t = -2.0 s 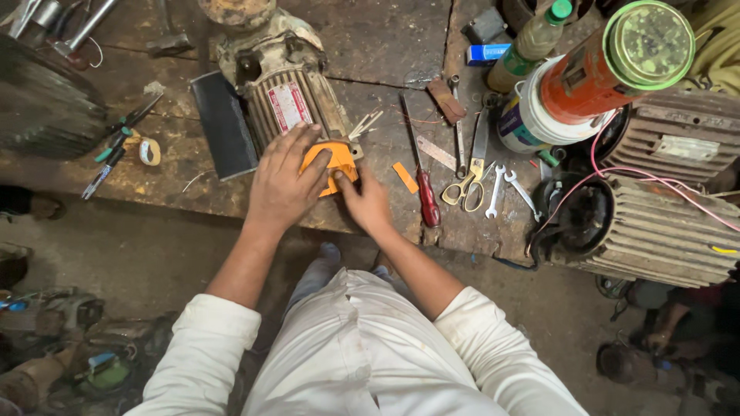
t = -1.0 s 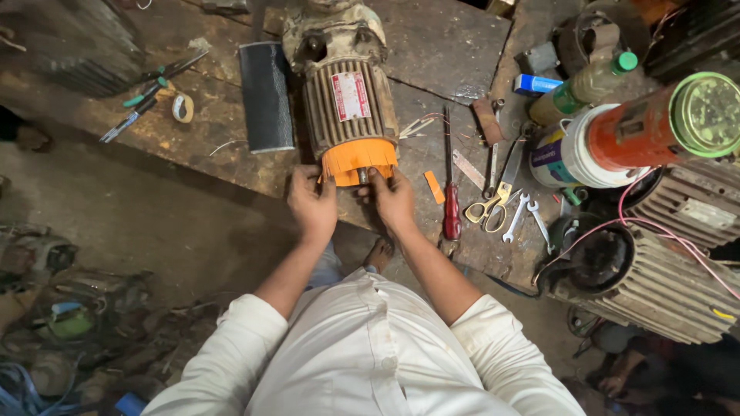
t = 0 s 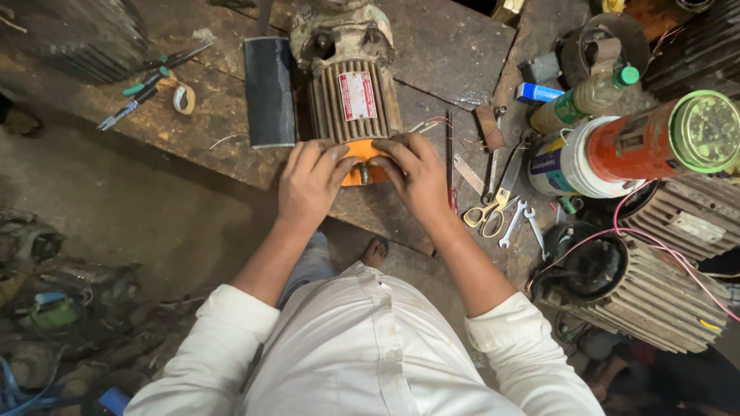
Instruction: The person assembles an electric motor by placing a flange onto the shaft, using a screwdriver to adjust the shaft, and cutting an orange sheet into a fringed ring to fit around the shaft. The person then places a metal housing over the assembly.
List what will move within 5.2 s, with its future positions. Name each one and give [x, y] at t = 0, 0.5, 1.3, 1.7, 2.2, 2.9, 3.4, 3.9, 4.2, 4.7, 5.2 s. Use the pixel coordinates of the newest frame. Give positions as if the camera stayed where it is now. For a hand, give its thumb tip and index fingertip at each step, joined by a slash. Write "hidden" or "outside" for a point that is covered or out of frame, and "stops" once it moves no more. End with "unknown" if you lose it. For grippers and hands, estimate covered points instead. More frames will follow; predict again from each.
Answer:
left hand: [352, 160]/[343, 147] [339, 168]/[340, 152] [347, 161]/[342, 154] [347, 173]/[360, 152] [352, 164]/[362, 152] [348, 171]/[335, 169] [343, 172]/[335, 166] [353, 159]/[336, 166] [352, 160]/[337, 166] [347, 190]/[335, 182] [357, 196]/[348, 170]
right hand: [375, 161]/[378, 141] [378, 166]/[374, 145] [379, 161]/[379, 143] [380, 165]/[377, 146] [380, 166]/[378, 146] [381, 164]/[378, 144] [381, 162]/[377, 149] [382, 165]/[378, 147] [375, 161]/[377, 146] [392, 190]/[401, 175] [385, 188]/[390, 175]

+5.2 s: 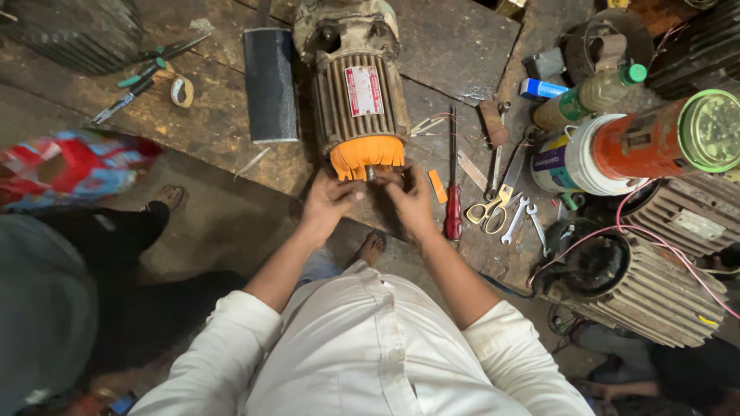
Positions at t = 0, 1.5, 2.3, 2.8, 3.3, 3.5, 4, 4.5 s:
left hand: [359, 192]/[349, 165] [335, 178]/[337, 165] [351, 168]/[345, 163] [352, 176]/[347, 167] [361, 174]/[355, 165] [359, 178]/[355, 172] [360, 173]/[336, 157] [352, 172]/[331, 166]
right hand: [387, 184]/[392, 170] [380, 176]/[400, 152] [389, 169]/[390, 164] [392, 170]/[392, 161] [383, 176]/[389, 163] [384, 175]/[390, 162] [379, 181]/[393, 154] [396, 161]/[405, 142]

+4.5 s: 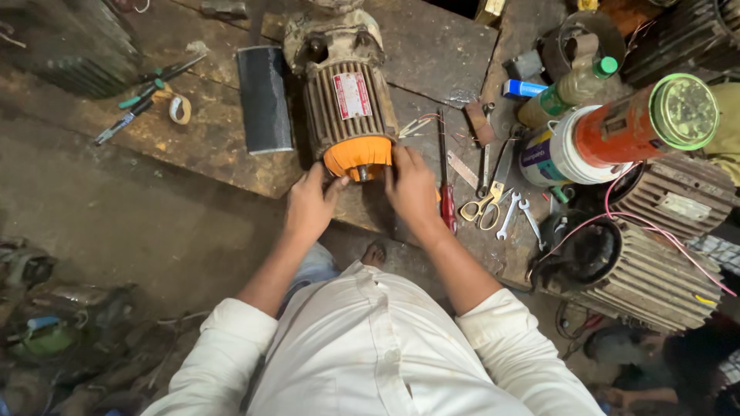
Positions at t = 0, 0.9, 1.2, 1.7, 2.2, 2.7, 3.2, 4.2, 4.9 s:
round metal housing: [583, 45] [583, 45] [583, 45] [583, 45] [583, 45] [554, 59] outside [263, 157] [269, 154]
left hand: [346, 177]/[326, 173] [302, 152]/[298, 131] [272, 142]/[261, 106] [293, 83]/[290, 67] [531, 50]/[525, 35] [552, 29]/[527, 35] outside [228, 146]/[220, 155] [253, 119]/[255, 105]
right hand: [388, 165]/[395, 146] [397, 218]/[409, 201] [391, 240]/[399, 233] [454, 253]/[463, 246] [480, 236]/[483, 242] [467, 232]/[474, 239] [476, 225]/[479, 235] [438, 244]/[439, 249] [394, 277]/[400, 282]

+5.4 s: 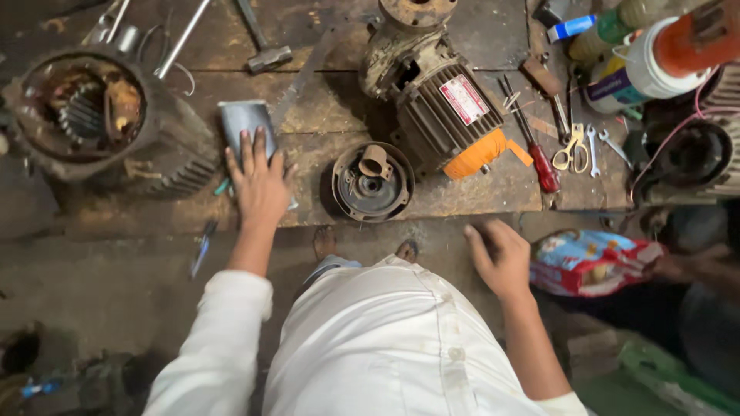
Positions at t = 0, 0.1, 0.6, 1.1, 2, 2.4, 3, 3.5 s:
dark gray folded sheet: [252, 144] [243, 151] [240, 150] [246, 163] [248, 156] stops
red-handled screwdriver: [535, 148] [535, 148] [535, 148] [535, 148] [535, 148] [535, 148] [529, 140] [564, 209]
left hand: [296, 167]/[278, 152] [284, 174]/[268, 160] [331, 173]/[325, 144] [302, 130]/[286, 105] [389, 222]/[389, 210] [401, 209]/[406, 194] [370, 153]/[369, 141] [332, 170]/[318, 157]
right hand: [470, 230]/[475, 230] [439, 216]/[446, 212] [378, 159]/[382, 143] [417, 213]/[420, 208] [413, 206]/[415, 195] [412, 207]/[414, 196] [530, 171]/[555, 157] [569, 232]/[560, 222]

